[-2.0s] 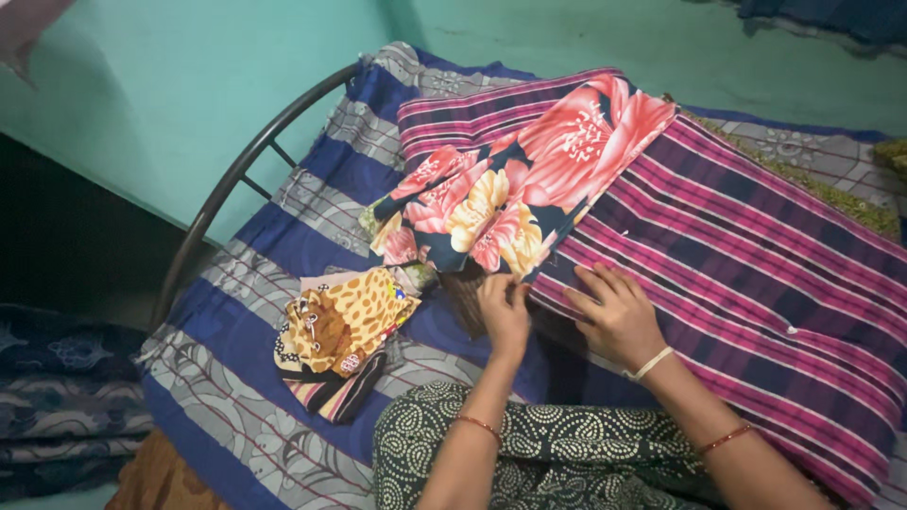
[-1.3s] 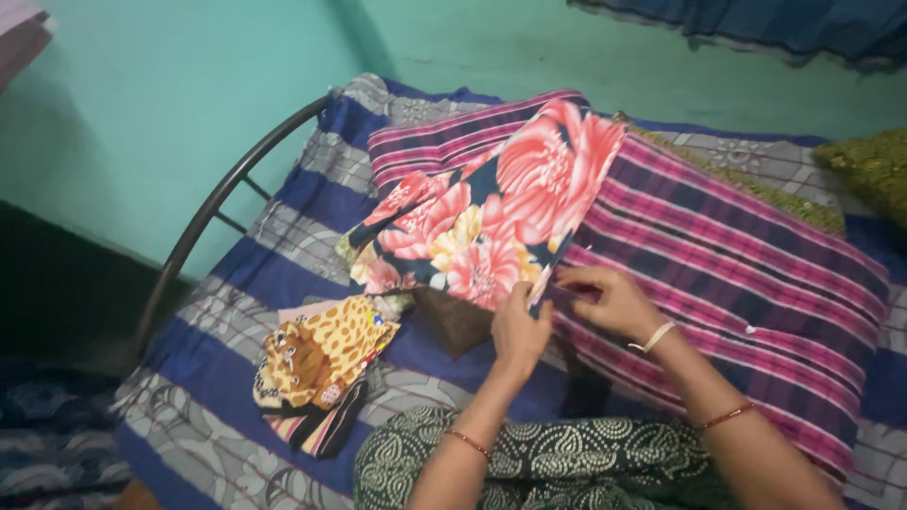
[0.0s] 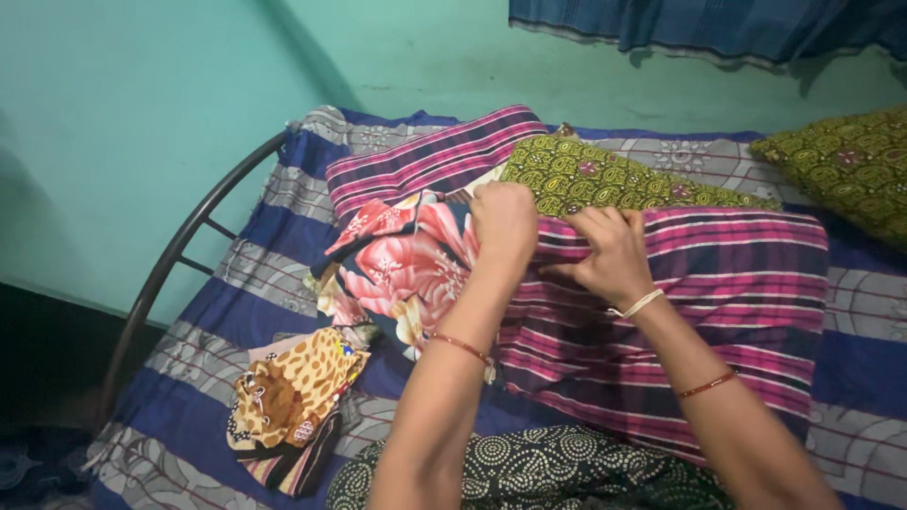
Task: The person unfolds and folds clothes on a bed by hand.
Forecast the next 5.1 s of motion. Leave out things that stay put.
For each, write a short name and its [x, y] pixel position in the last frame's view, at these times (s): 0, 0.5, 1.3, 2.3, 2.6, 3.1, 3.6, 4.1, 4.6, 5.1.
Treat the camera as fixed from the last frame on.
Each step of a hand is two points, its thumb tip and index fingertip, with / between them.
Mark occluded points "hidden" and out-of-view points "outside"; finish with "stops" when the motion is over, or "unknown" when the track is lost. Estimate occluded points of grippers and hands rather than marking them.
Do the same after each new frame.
navy floral pillowcase: [411, 266] [459, 244] [460, 226] [486, 189] [482, 192] [422, 113] [496, 171] [496, 165] [503, 188] [509, 183]
pink and navy plaid pillow: [659, 326] [702, 321] [659, 317] [643, 296] [638, 297] [659, 181] [655, 255] [658, 256] [669, 251] [646, 251]
left hand: [515, 198]/[509, 198] [626, 204]/[623, 194] [478, 309]/[477, 307] [511, 328]/[496, 293] [521, 329]/[481, 283] [558, 215]/[462, 135] [475, 296]/[451, 279] [505, 265]/[497, 256] [504, 268]/[501, 272] [437, 233]/[436, 239]
right hand: [546, 276]/[565, 224] [619, 207]/[631, 190] [541, 356]/[510, 324] [629, 204]/[672, 161] [635, 236]/[645, 186] [651, 204]/[709, 196] [574, 317]/[561, 292] [550, 327]/[541, 246] [553, 306]/[551, 251] [454, 276]/[460, 250]

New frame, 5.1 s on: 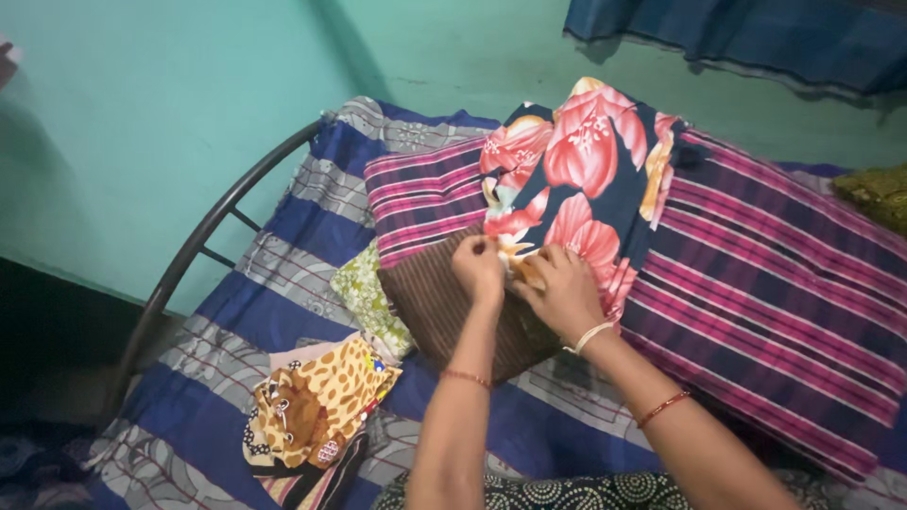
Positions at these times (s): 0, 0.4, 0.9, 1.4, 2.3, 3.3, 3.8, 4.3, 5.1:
navy floral pillowcase: [584, 191] [587, 201] [583, 200] [585, 199] [584, 205] [568, 211] [563, 245] [581, 239] [585, 195]
pink and navy plaid pillow: [758, 290] [753, 295] [747, 291] [738, 286] [753, 295] [759, 292] [862, 353] outside [757, 306]
left hand: [490, 237]/[487, 242] [492, 291]/[498, 291] [499, 282]/[505, 281] [499, 298]/[501, 297] [525, 312]/[523, 317] [590, 259]/[575, 256] [697, 171]/[680, 174] [795, 233]/[794, 218] [549, 315]/[549, 306]
right hand: [517, 290]/[526, 262] [522, 298]/[518, 280] [514, 308]/[512, 296] [569, 282]/[580, 255] [543, 324]/[544, 310] [693, 193]/[734, 159] [713, 285]/[764, 244] [773, 216]/[792, 224] [606, 359]/[610, 302]

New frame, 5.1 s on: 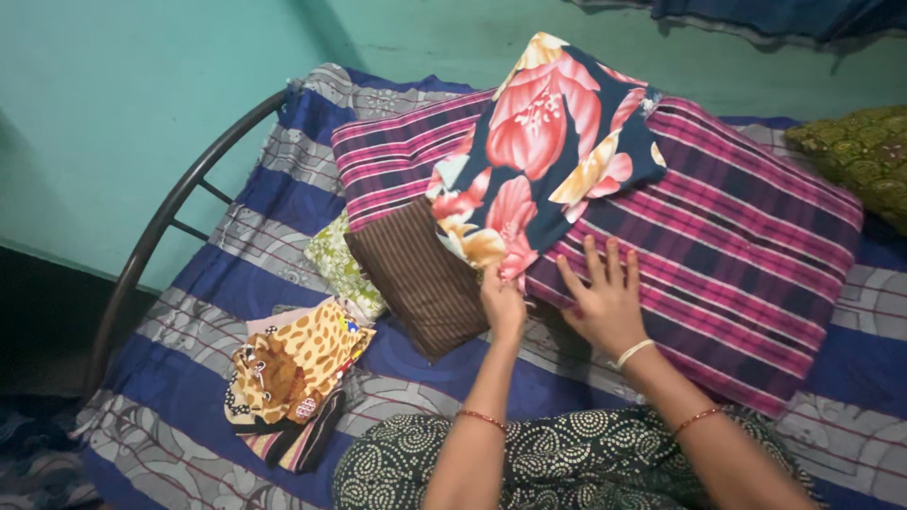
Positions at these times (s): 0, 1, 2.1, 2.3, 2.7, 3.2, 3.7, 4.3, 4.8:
navy floral pillowcase: [541, 156] [542, 182] [493, 120] [513, 149] [514, 165] [480, 164] [483, 164] [494, 180] [489, 182]
pink and navy plaid pillow: [694, 248] [711, 259] [704, 200] [687, 213] [681, 226] [678, 221] [679, 220] [691, 226] [678, 220]
left hand: [513, 274]/[513, 266] [573, 305]/[560, 304] [544, 262]/[484, 238] [535, 274]/[497, 248] [471, 168]/[450, 157] [549, 267]/[514, 246] [511, 266]/[509, 267] [570, 254]/[549, 210] [549, 238]/[544, 223]
right hand: [564, 309]/[563, 254] [669, 137]/[711, 79] [600, 263]/[593, 245] [581, 289]/[570, 259] [570, 317]/[559, 227] [560, 310]/[557, 219] [559, 294]/[545, 249] [576, 302]/[571, 258] [602, 134]/[638, 79]

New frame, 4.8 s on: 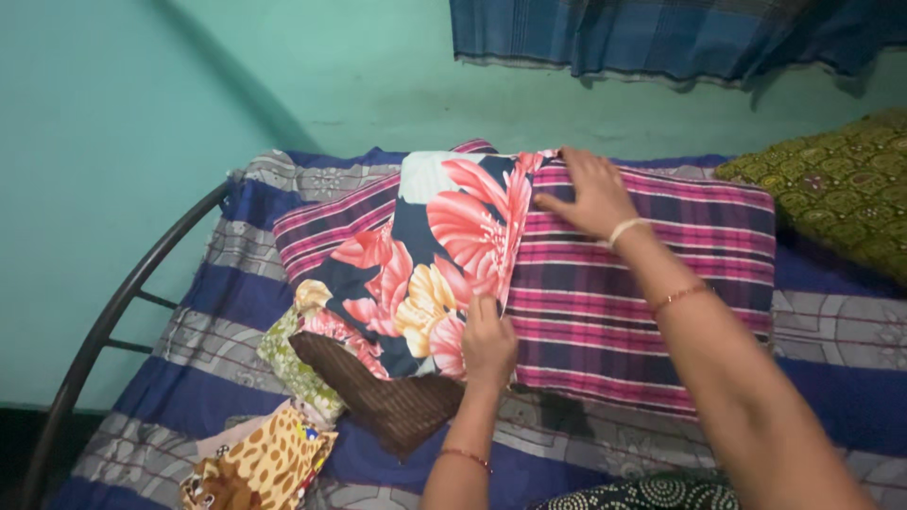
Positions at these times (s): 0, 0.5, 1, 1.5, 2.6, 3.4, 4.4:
navy floral pillowcase: [432, 266] [424, 278] [434, 285] [461, 275] [476, 264] [482, 271] [478, 298]
pink and navy plaid pillow: [631, 286] [642, 304] [690, 322] [672, 310] [685, 313] [696, 307] [703, 370]
left hand: [503, 317]/[495, 303] [515, 230]/[482, 197] [606, 199]/[602, 196] [543, 346]/[509, 319] [560, 383]/[549, 367] [524, 387]/[497, 345] [526, 395]/[463, 353]
right hand: [539, 206]/[566, 148] [546, 255]/[579, 184] [572, 257]/[598, 220] [571, 279]/[586, 237] [573, 365]/[557, 342] [585, 328]/[606, 316] [613, 321]/[644, 275]

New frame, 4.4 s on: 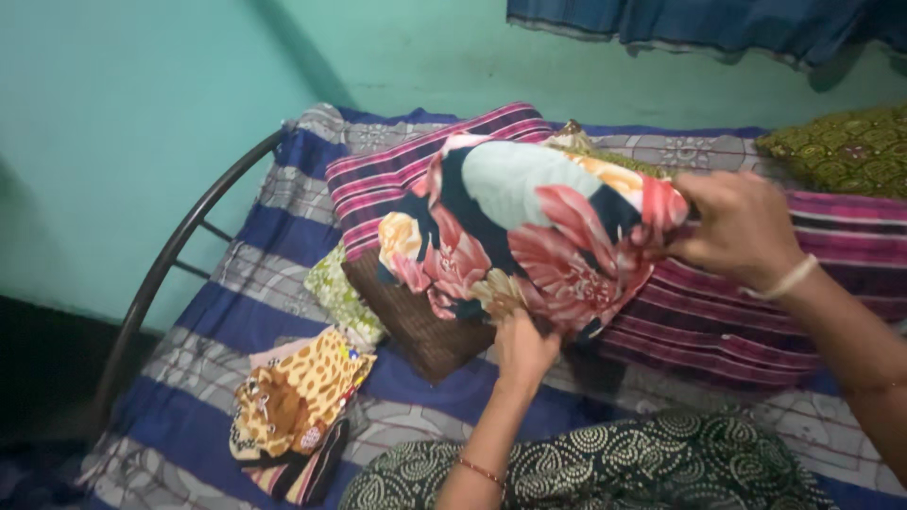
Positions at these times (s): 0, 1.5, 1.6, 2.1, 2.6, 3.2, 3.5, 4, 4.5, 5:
navy floral pillowcase: [527, 234] [518, 216] [515, 212] [505, 214] [492, 221] [513, 229] [532, 214] [531, 214] [554, 173] [542, 188]
pink and navy plaid pillow: [730, 297] [698, 242] [697, 239] [677, 237] [684, 253] [732, 272] [713, 258] [713, 256] [726, 240] [704, 238]
left hand: [560, 329]/[505, 288] [620, 259]/[607, 252] [622, 257]/[599, 245] [579, 268]/[579, 252] [563, 180]/[540, 154] [691, 173]/[675, 167] [643, 270]/[603, 223] [556, 319]/[549, 317] [644, 255]/[630, 253] [491, 300]/[485, 289]
right hand: [653, 248]/[686, 207] [603, 275]/[599, 248] [612, 274]/[605, 250] [612, 167]/[630, 117] [614, 204]/[626, 145] [641, 201]/[645, 184] [637, 218]/[641, 194] [630, 356]/[602, 302] [649, 290]/[642, 276] [599, 298]/[595, 290]

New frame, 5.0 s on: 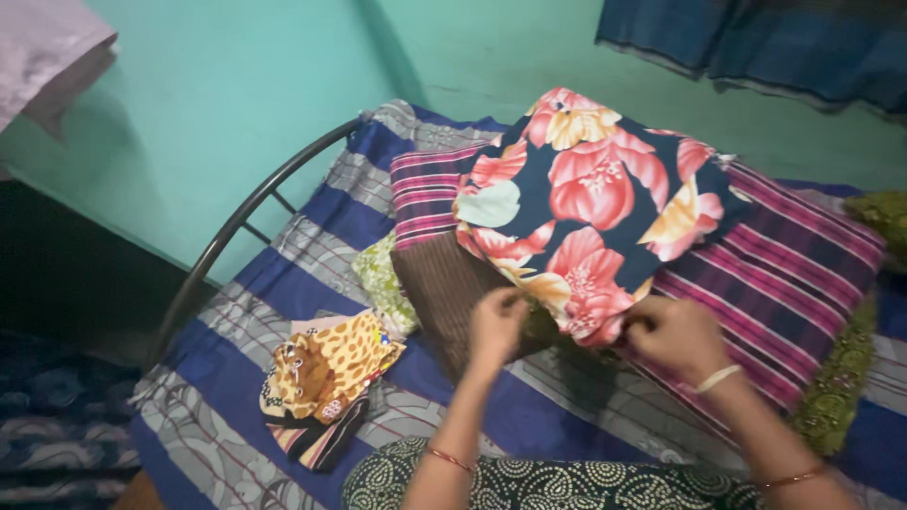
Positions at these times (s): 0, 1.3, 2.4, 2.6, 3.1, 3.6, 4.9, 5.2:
navy floral pillowcase: [595, 205] [609, 212] [608, 214] [612, 220] [611, 213] [631, 223] [590, 234] [589, 259]
pink and navy plaid pillow: [758, 283] [674, 318] [698, 321] [696, 319] [717, 336] [743, 316] [775, 281] [770, 303]
left hand: [524, 306]/[520, 295] [488, 278]/[493, 274] [489, 285]/[490, 290] [477, 286]/[482, 284] [525, 259]/[522, 254] [557, 299]/[563, 306] [562, 277]/[505, 237] [550, 200]/[532, 165]
right hand: [634, 325]/[631, 316] [486, 267]/[486, 242] [528, 252]/[531, 210] [511, 271]/[499, 243] [519, 266]/[516, 243] [511, 290]/[518, 282] [585, 160]/[622, 143] [569, 206]/[608, 175]

